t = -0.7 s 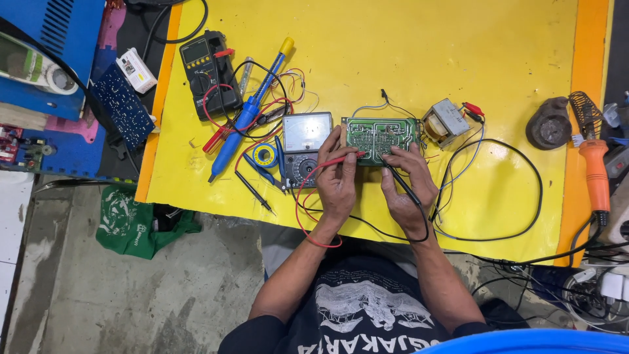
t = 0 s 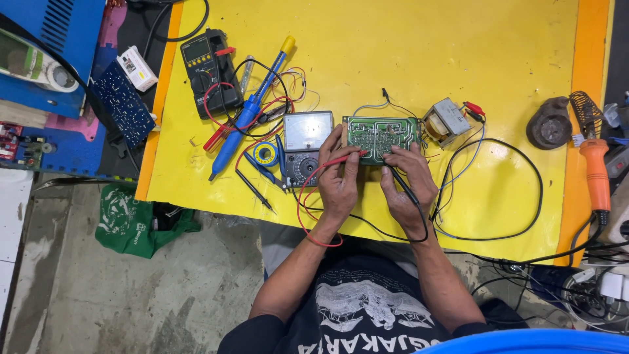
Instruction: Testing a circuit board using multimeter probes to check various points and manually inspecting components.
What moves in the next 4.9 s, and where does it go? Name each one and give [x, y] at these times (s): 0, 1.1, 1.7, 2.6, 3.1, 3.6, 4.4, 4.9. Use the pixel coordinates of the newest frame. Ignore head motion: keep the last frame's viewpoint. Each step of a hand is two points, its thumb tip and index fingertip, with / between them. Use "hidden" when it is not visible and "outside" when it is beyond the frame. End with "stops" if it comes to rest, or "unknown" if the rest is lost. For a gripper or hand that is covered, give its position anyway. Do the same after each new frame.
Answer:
black multimeter probe: [402, 183] [400, 184] [401, 184] [405, 185] [404, 184] [403, 185] [408, 183] [425, 172]
right hand: [384, 164]/[386, 161] [382, 165]/[384, 162] [383, 165]/[385, 161] [386, 162]/[389, 158] [386, 162]/[389, 158] [387, 163]/[388, 160] [390, 162]/[394, 155] [410, 151]/[419, 135]

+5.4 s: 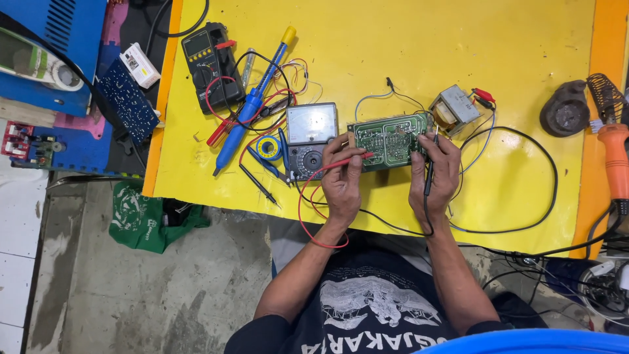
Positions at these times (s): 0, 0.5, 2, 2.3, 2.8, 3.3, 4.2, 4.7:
black multimeter probe: [429, 175] [430, 166] [402, 174] stops
right hand: [416, 151]/[422, 137] [413, 144]/[418, 130] [381, 157]/[384, 150] stops

